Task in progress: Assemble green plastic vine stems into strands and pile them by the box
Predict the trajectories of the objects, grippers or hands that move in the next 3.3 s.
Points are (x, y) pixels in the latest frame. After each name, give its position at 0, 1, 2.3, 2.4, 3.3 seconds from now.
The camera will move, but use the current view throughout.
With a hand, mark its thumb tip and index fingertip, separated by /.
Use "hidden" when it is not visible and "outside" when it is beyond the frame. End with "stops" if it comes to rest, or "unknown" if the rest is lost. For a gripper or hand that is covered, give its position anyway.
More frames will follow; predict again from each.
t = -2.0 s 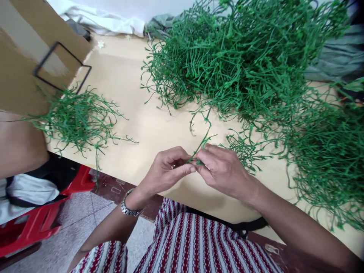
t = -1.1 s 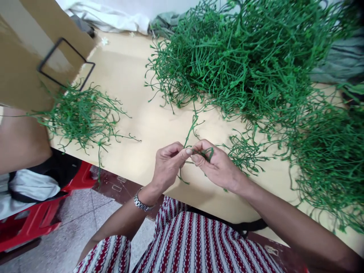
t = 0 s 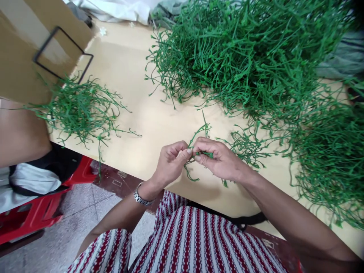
green plastic vine sprig: (192, 146) (187, 136) (66, 115) hidden hidden
small tangled cluster of green vine stems: (247, 147) (247, 147) (247, 147) (247, 147) (258, 146)
thin bundle of green stem pieces: (207, 155) (198, 160) hidden hidden hidden
left hand: (195, 150)/(187, 162) (189, 142)/(187, 153) (83, 123)/(77, 125) (114, 109)/(110, 103) (255, 139)/(253, 142)
right hand: (196, 155)/(197, 159) (184, 159)/(191, 153) unknown

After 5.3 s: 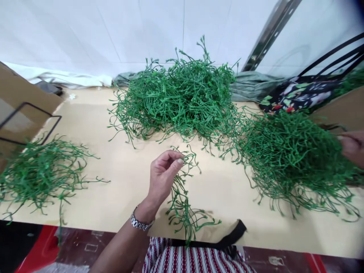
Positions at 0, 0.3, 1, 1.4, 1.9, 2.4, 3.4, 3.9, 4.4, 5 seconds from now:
small tangled cluster of green vine stems: (184, 199) (188, 199) (190, 208) (188, 210) (187, 213) (185, 212) (183, 205) (182, 208) (186, 214) (182, 207)
left hand: (183, 161)/(182, 159) (192, 161)/(191, 161) (196, 168)/(195, 170) (197, 173)/(195, 177) (192, 174)/(195, 180) (194, 177)/(199, 184) (199, 166)/(197, 166) (196, 170)/(196, 167) (188, 184)/(191, 194) (192, 169)/(191, 167)

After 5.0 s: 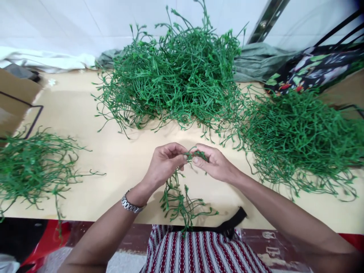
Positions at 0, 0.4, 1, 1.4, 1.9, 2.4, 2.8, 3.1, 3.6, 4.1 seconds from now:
small tangled cluster of green vine stems: (181, 196) (180, 197) (182, 197) (188, 197) (192, 194) stops
left hand: (190, 159)/(188, 156) (191, 162)/(189, 162) (190, 159)/(189, 161) (194, 162)/(189, 163) (190, 156)/(185, 157) (191, 161)/(188, 163) (188, 156)/(183, 156) (189, 151)/(185, 155) stops
right hand: (190, 159)/(189, 160) (192, 163)/(191, 164) (191, 165)/(192, 164) (193, 163)/(195, 168) (192, 156)/(192, 161) (192, 158)/(196, 165) (196, 152)/(197, 161) (191, 149)/(190, 154) (192, 153)/(191, 157) (193, 142)/(194, 150)

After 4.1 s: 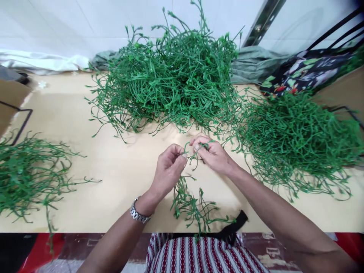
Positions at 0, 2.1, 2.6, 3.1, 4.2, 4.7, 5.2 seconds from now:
small tangled cluster of green vine stems: (192, 201) (185, 189) (187, 189) (193, 193) (193, 194) (192, 198) (187, 198)
left hand: (187, 155)/(184, 158) (183, 146)/(179, 145) (181, 154)/(183, 152) (185, 160)/(182, 163) (183, 166)/(181, 171) (182, 169)/(182, 173) (182, 170)/(182, 172)

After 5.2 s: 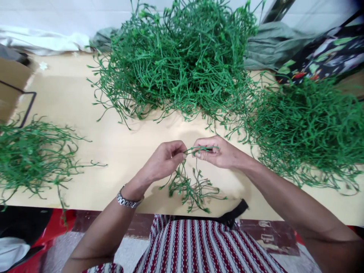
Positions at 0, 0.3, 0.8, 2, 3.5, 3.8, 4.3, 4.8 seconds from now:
small tangled cluster of green vine stems: (191, 184) (191, 187) (191, 189) (190, 189) (194, 184) (196, 187) (189, 202) (187, 191)
left hand: (186, 157)/(186, 160) (191, 158)/(188, 166) (198, 168)/(189, 175) (194, 168)/(193, 175) (188, 153)/(184, 159) (193, 153)/(188, 164) (203, 184)/(194, 189) (202, 166)/(199, 171)
right hand: (195, 156)/(200, 160) (196, 160)/(202, 163) (197, 168)/(202, 171) (200, 171)/(196, 174) (191, 154)/(194, 158) (194, 155)/(193, 157) (204, 187)/(209, 190) (199, 153)/(199, 156)

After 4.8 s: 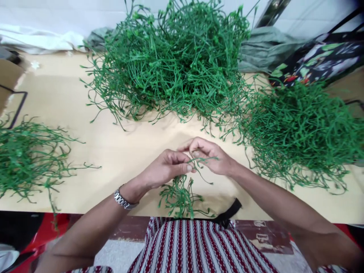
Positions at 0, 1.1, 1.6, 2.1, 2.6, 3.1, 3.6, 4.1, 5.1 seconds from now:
small tangled cluster of green vine stems: (182, 193) (183, 197) (184, 183) (185, 187) (191, 191) (193, 196) (197, 179) (195, 179) (197, 182)
left hand: (197, 168)/(195, 172) (189, 172)/(195, 183) (188, 149)/(187, 151) (185, 162)/(184, 157) (184, 168)/(186, 177) (184, 172)/(191, 179) (187, 159)/(186, 158) (183, 158)/(183, 161) (182, 164)/(184, 172)
right hand: (193, 155)/(195, 158) (205, 167)/(203, 174) (188, 154)/(185, 156) (185, 165)/(184, 166) (188, 174)/(198, 171) (202, 169)/(206, 173) (187, 152)/(188, 155) (187, 160)/(188, 161) (194, 166)/(195, 171)

